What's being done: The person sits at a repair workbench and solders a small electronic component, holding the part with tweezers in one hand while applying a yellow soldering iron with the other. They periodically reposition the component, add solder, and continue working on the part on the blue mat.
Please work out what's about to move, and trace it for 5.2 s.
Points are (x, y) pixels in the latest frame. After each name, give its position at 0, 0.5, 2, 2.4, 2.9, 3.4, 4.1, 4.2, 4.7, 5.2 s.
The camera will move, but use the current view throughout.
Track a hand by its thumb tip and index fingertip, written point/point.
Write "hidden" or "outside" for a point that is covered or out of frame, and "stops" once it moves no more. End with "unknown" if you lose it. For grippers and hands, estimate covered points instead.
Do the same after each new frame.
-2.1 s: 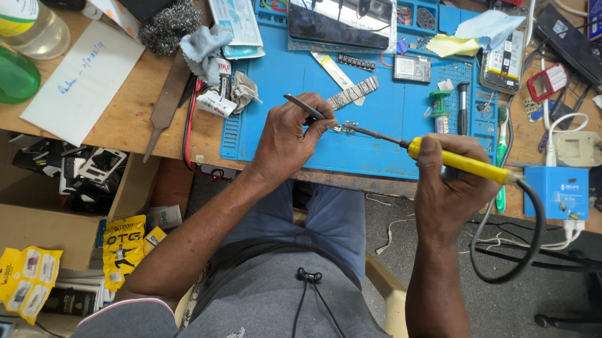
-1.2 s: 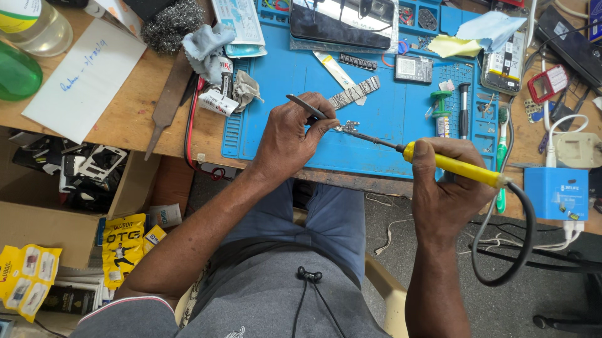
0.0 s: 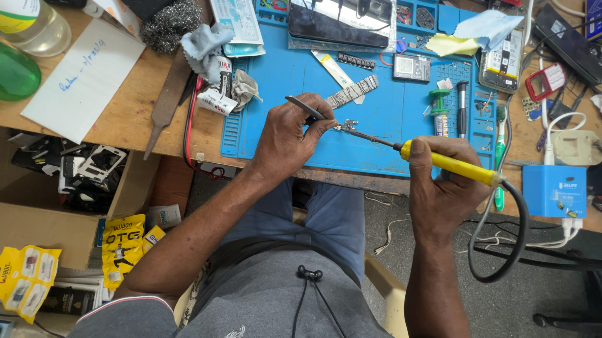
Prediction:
yellow soldering iron: (414, 151) (416, 154) (556, 251) (530, 218) (512, 184) (513, 189) (504, 198) (502, 197) (494, 192) (494, 190)
metal tweezers: (309, 111) (309, 109) (350, 139) (334, 136) (333, 120) (294, 88) (289, 96) stops
small circuit board: (345, 126) (345, 126) (357, 129) (357, 129) (357, 129) (357, 129) (361, 130) stops
left hand: (335, 123)/(329, 120) (336, 123)/(329, 121) (372, 147)/(388, 121) (363, 142)/(358, 122) (367, 117)/(362, 100) (319, 86)/(322, 71) (372, 131)/(370, 114) (373, 133)/(371, 114) (372, 135)/(371, 119) (373, 137)/(370, 123)
right hand: (419, 141)/(421, 149) (428, 146)/(430, 153) (584, 265)/(572, 255) (551, 230)/(545, 221) (515, 191)/(526, 188) (522, 196)/(524, 193) (519, 205)/(514, 203) (518, 204)/(512, 200) (510, 196)/(507, 192) (505, 193)/(509, 187)

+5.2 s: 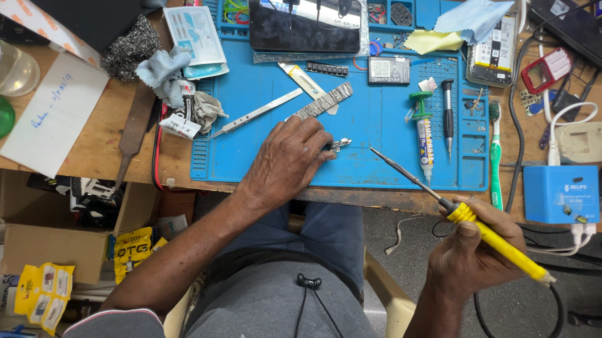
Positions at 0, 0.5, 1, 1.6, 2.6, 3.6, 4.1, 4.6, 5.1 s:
yellow soldering iron: (461, 215) (459, 221) (447, 197) (437, 181) (414, 171) (412, 169) (413, 167) (411, 164) (412, 169)
right hand: (471, 221)/(479, 210) (464, 227)/(476, 217) (453, 190)/(460, 186) (442, 175)/(449, 174) (417, 162)/(420, 165) (417, 160)/(421, 163) (418, 156)/(420, 160) (417, 152)/(417, 158) (416, 158)/(419, 164)

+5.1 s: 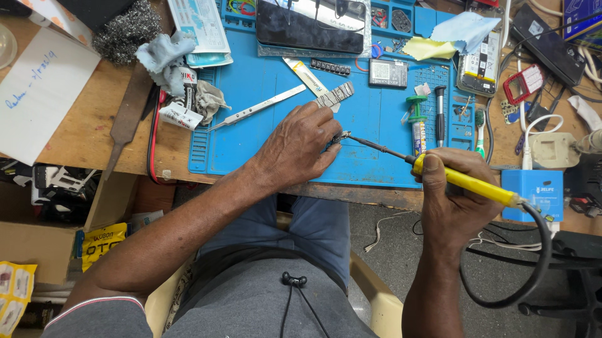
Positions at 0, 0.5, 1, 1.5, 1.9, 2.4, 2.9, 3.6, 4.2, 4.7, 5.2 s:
yellow soldering iron: (426, 166) (423, 164) (435, 162) (408, 166) (372, 157) (369, 157) (379, 160) (430, 174) (426, 167) (425, 167) (428, 162)
left hand: (336, 149)/(332, 139) (336, 149)/(331, 139) (335, 149)/(331, 139) (276, 133)/(278, 120) (268, 136)/(269, 120) (268, 135)/(268, 120) (271, 137)/(270, 120) (338, 148)/(338, 134) stops
right hand: (431, 156)/(432, 162) (427, 153)/(427, 159) (440, 149)/(438, 157) (416, 156)/(416, 160) (374, 145)/(378, 151) (372, 147)/(376, 153) (386, 151)/(389, 156) (436, 164)/(438, 171) (431, 157)/(433, 163) (431, 157)/(434, 162) (434, 151)/(433, 155)

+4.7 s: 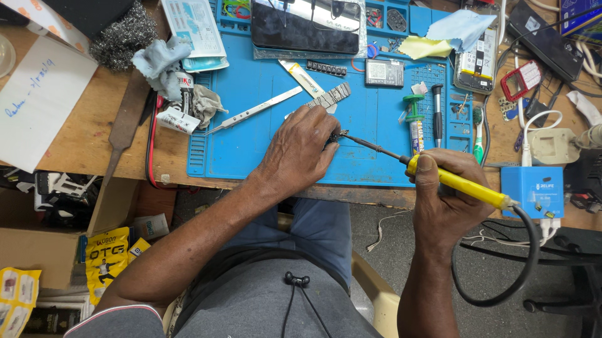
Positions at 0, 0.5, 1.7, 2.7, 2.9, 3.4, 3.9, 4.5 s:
yellow soldering iron: (420, 167) (423, 162) (417, 162) (438, 165) (436, 166) (455, 173) (436, 191) (413, 199)
small circuit board: (338, 135) (338, 136) (336, 137) (340, 141) (341, 140) (355, 143) (353, 143) (349, 144)
left hand: (335, 148)/(332, 136) (336, 150)/(332, 137) (335, 149)/(330, 138) (333, 150)/(336, 129) (338, 152)/(342, 128) (348, 155)/(359, 125) (351, 157)/(356, 132) (347, 158)/(350, 137)
right hand: (426, 157)/(429, 162) (428, 151)/(428, 155) (421, 150)/(424, 156) (444, 152)/(442, 160) (443, 153)/(440, 163) (467, 160)/(465, 168) (443, 187)/(452, 184) (408, 194)/(422, 191)

